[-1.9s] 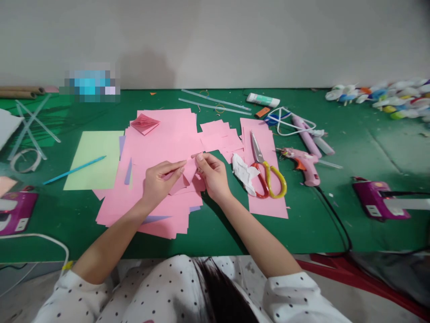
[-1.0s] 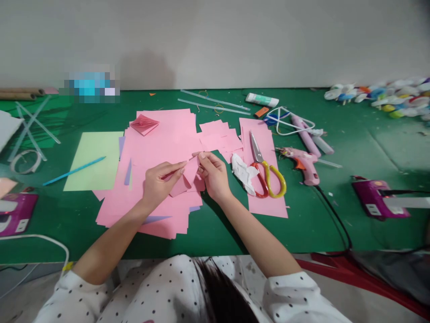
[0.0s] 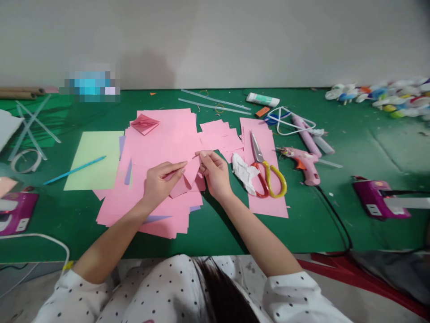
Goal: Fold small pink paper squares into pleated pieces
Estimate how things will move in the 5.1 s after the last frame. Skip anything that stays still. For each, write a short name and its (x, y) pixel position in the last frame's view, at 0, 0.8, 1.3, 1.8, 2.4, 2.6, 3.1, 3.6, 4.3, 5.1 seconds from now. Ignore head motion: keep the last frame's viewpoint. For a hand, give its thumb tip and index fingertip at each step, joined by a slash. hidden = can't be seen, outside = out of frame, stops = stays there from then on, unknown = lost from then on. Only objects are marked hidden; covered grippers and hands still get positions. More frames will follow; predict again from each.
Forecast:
small pink paper square: (189, 173) (183, 174) (183, 174) (180, 172) (181, 166) (181, 168) (175, 173) (175, 178) stops
left hand: (185, 170)/(188, 163) (181, 166)/(181, 159) (181, 164)/(180, 158) (177, 161)/(172, 148) (177, 161)/(169, 147) (179, 162)/(171, 147) (181, 166)/(175, 172) (183, 167)/(175, 174) (178, 162)/(171, 170) (174, 157)/(168, 166)
right hand: (201, 153)/(196, 156) (189, 160)/(195, 175) (188, 161)/(195, 175) (185, 164)/(190, 175) (187, 162)/(189, 170) (187, 163)/(190, 172) (180, 174)/(183, 179) (180, 172)/(184, 178) (181, 169)/(187, 177) (182, 169)/(188, 177)

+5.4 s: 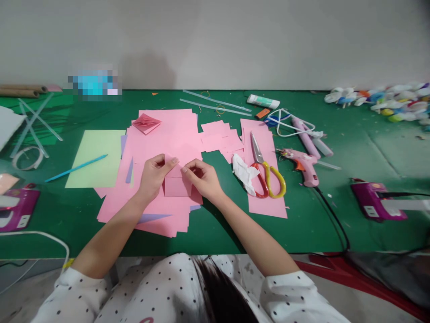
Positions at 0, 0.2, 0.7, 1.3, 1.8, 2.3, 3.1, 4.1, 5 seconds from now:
small pink paper square: (177, 178) (178, 180) (180, 181) (181, 185) (184, 186) (181, 182) (176, 176) (176, 182) (176, 182)
left hand: (178, 159)/(171, 168) (176, 158)/(172, 165) (176, 158)/(177, 162) (176, 160)/(175, 169) (184, 166)/(179, 171) (177, 160)/(168, 167) (175, 161)/(170, 163) (172, 159)/(167, 162) (169, 158)/(166, 160)

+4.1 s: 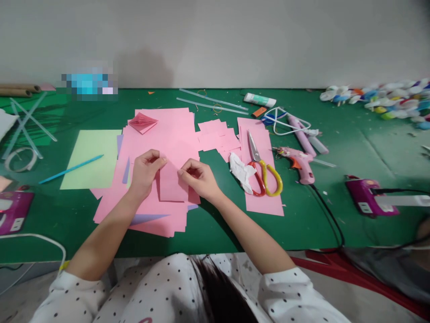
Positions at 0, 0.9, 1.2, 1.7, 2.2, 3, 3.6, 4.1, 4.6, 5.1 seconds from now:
small pink paper square: (173, 182) (173, 182) (174, 182) (176, 182) (168, 177) (175, 175) (177, 173) (179, 174) (180, 172) (180, 168)
left hand: (169, 159)/(164, 162) (166, 158)/(163, 160) (165, 157)/(162, 158) (154, 150)/(153, 152) (167, 156)/(161, 137) (165, 155)/(169, 152) (167, 156)/(174, 158) (172, 159)/(173, 156) (180, 168)/(178, 162) (177, 165)/(172, 154)
right hand: (177, 172)/(184, 177) (177, 174)/(184, 178) (179, 175)/(186, 179) (182, 172)/(190, 177) (182, 163)/(186, 170) (185, 161)/(187, 162) (184, 164)/(182, 158) (187, 161)/(184, 162) (185, 163)/(184, 163) (188, 160)/(188, 163)

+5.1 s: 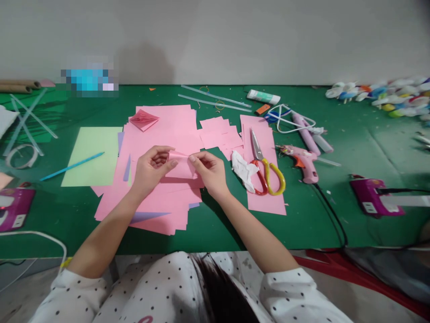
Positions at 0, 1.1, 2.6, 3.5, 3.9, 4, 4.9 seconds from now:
small pink paper square: (181, 166) (189, 166) (185, 166) (175, 154) (174, 154) (174, 155) (176, 158)
left hand: (178, 162)/(174, 151) (181, 166)/(183, 155) (178, 160)/(175, 153) (165, 149)/(161, 142) (166, 150)/(162, 142) (166, 150)/(162, 142) (170, 153)/(167, 144)
right hand: (189, 157)/(189, 161) (193, 154)/(191, 155) (193, 154)/(192, 156) (181, 164)/(183, 167) (182, 164)/(185, 170) (182, 164)/(186, 170) (185, 161)/(183, 164)

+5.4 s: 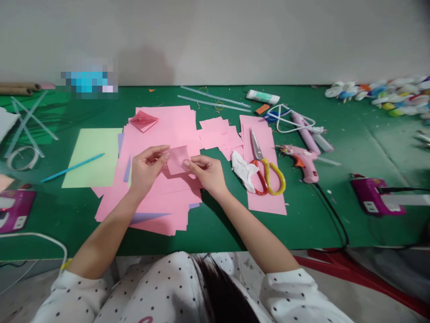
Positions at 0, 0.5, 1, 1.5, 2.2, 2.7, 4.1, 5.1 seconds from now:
small pink paper square: (177, 160) (175, 154) (180, 165) (180, 166) (182, 165) (182, 165) (188, 167) (189, 167)
left hand: (171, 155)/(169, 147) (165, 151)/(162, 144) (180, 164)/(177, 160) (178, 160)/(175, 158) (181, 166)/(181, 162) (181, 166)/(181, 164) (179, 163)/(170, 174) (185, 169)/(183, 174)
right hand: (183, 163)/(184, 163) (181, 165)/(180, 166) (189, 160)/(187, 162) (189, 159)/(184, 160) (185, 164)/(183, 162) (186, 165)/(184, 163) (194, 156)/(194, 159) (188, 160)/(189, 162)

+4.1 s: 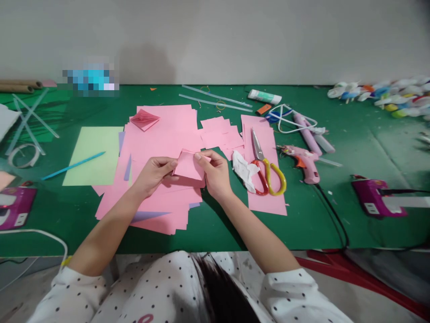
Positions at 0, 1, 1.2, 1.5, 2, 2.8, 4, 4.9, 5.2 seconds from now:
small pink paper square: (189, 166) (189, 166) (188, 164) (182, 167) (183, 168) (178, 173) stops
left hand: (180, 162)/(171, 173) (186, 168)/(183, 173) (185, 167)/(181, 172) (181, 164)/(181, 160) (180, 163)/(180, 163) (176, 163)/(173, 167) stops
right hand: (195, 156)/(194, 158) (189, 160)/(189, 162) (189, 159)/(189, 160) (184, 164)/(184, 164) (183, 163)/(184, 165) (180, 164)/(183, 167) (183, 161)/(184, 168) (187, 162)/(189, 169) (187, 161)/(189, 165)

